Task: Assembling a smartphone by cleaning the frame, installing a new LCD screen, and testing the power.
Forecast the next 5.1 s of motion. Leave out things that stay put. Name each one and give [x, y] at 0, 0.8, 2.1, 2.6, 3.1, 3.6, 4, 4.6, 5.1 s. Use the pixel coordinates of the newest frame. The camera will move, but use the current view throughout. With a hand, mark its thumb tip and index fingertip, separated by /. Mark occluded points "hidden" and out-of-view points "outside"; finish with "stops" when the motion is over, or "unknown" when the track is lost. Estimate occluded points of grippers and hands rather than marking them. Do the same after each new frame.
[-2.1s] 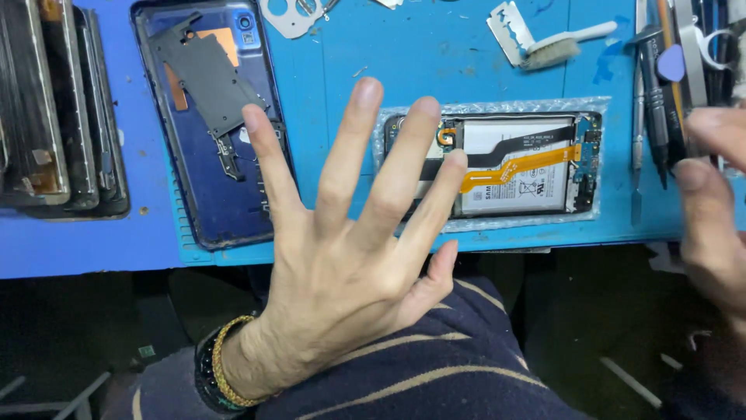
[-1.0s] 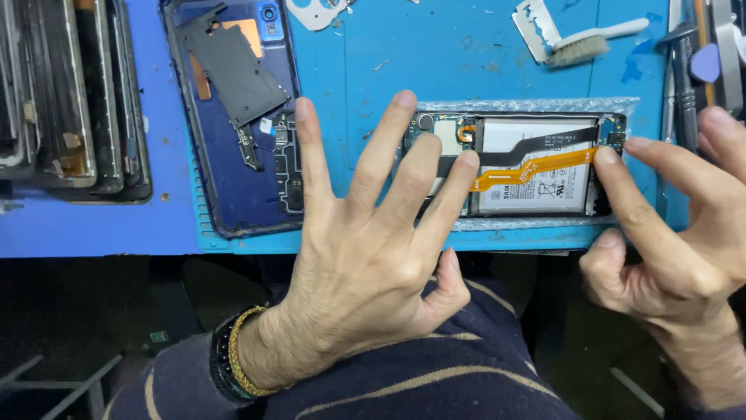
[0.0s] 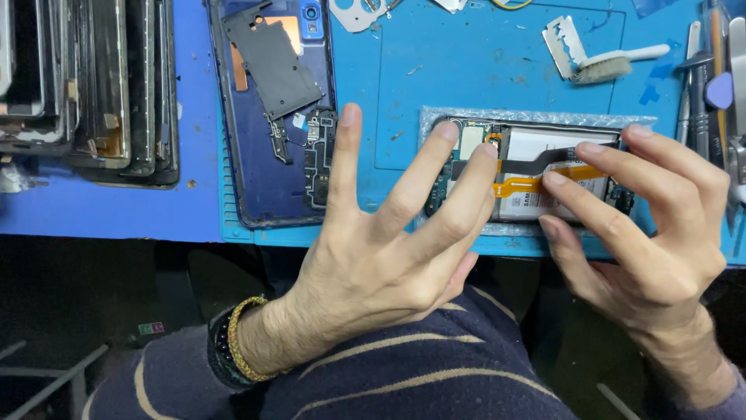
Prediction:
black Samsung smartphone without back cover: [532, 173] [532, 173] [532, 173] [532, 173] [532, 173] [532, 173] [532, 173] [528, 157] [531, 155]
left hand: [459, 242]/[468, 195] [451, 265]/[467, 198] [442, 260]/[459, 201] [454, 268]/[463, 204] [495, 239]/[492, 157] [478, 233]/[508, 144] [534, 235]/[618, 110] [518, 245]/[586, 128] [547, 245]/[606, 126]
right hand: [549, 205]/[551, 179] [556, 205]/[549, 166] [540, 194]/[496, 146] [567, 198]/[619, 106] [678, 203]/[714, 166] [693, 198]/[744, 154] [680, 199]/outside [561, 239]/[619, 144] [584, 211]/[597, 154]

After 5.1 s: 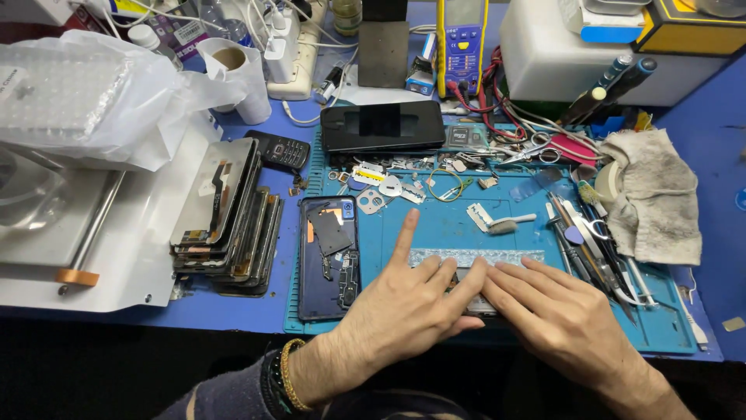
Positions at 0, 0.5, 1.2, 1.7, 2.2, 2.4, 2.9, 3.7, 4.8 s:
black Samsung smartphone without back cover: [480, 292] [468, 245] [423, 263] [425, 255] [427, 259] [431, 265] [434, 264] [436, 264] [442, 265]
left hand: [479, 325]/[476, 257] [458, 278]/[414, 179] [430, 283]/[419, 229] [460, 283]/[432, 227] [444, 255]/[436, 230] [449, 262]/[434, 240] [457, 262]/[432, 212] [458, 262]/[435, 216] [462, 261]/[437, 223]
right hand: [507, 313]/[488, 273] [482, 263]/[493, 249] [436, 277]/[435, 249] [450, 278]/[453, 254] [506, 276]/[482, 263] [482, 254]/[476, 250] [473, 260]/[478, 271] [472, 260]/[480, 271] [479, 257]/[485, 271]

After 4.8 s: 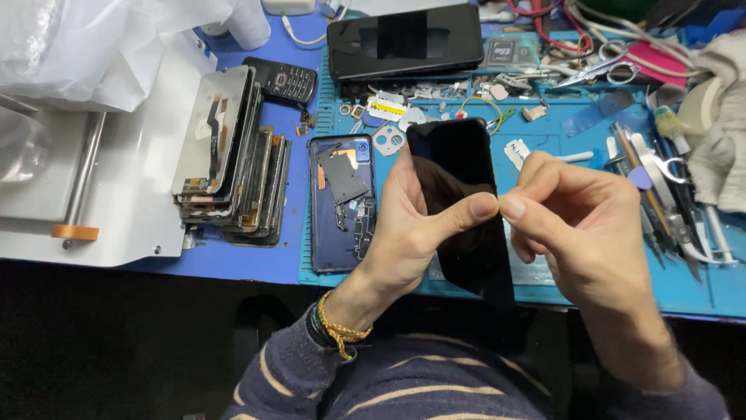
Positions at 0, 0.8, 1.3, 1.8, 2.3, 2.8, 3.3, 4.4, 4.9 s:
black Samsung smartphone without back cover: [462, 210] [478, 209] [492, 205] [496, 202] [495, 204] [497, 204] [497, 202] [475, 175] [496, 172]
left hand: [487, 206]/[458, 161] [513, 193]/[481, 143] [521, 193]/[486, 142] [520, 189]/[485, 138] [522, 191]/[489, 138] [527, 193]/[490, 140] [529, 191]/[490, 140] [503, 164]/[447, 114] [423, 160]/[511, 170]
right hand: [509, 201]/[515, 217] [540, 192]/[545, 217] [552, 191]/[556, 219] [556, 191]/[560, 214] [557, 190]/[559, 215] [559, 190]/[563, 215] [557, 187]/[561, 215] [517, 200]/[524, 181] [533, 198]/[539, 178]

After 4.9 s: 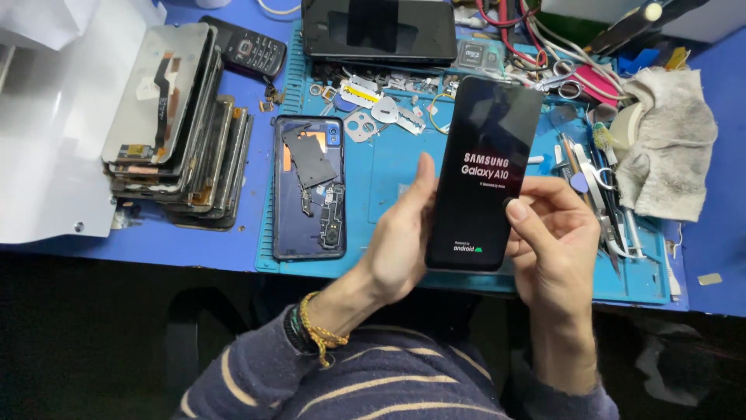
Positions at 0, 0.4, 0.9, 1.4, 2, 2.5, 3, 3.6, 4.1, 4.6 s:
black Samsung smartphone without back cover: [483, 177] [459, 193] [461, 194] [466, 199] [455, 198] [450, 201] [450, 200] [452, 201] stops
left hand: [419, 158]/[496, 177] [416, 170]/[508, 171] [413, 163]/[505, 176] [421, 168]/[510, 182] [404, 167]/[502, 182] [394, 167]/[494, 180] [397, 166]/[494, 176] [400, 166]/[497, 180] [404, 167]/[498, 183] [410, 166]/[505, 182]
right hand: [512, 204]/[517, 187] [495, 217]/[507, 198] outside unknown

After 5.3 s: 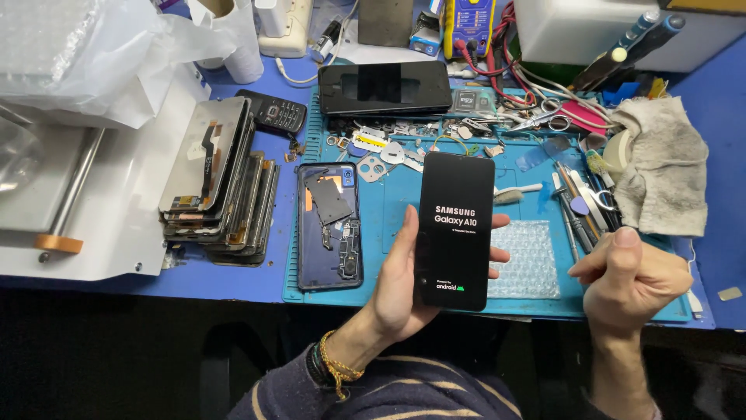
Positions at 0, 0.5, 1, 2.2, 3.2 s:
left hand: [406, 202]/[501, 216] [407, 203]/[496, 213] [405, 204]/[485, 200] stops

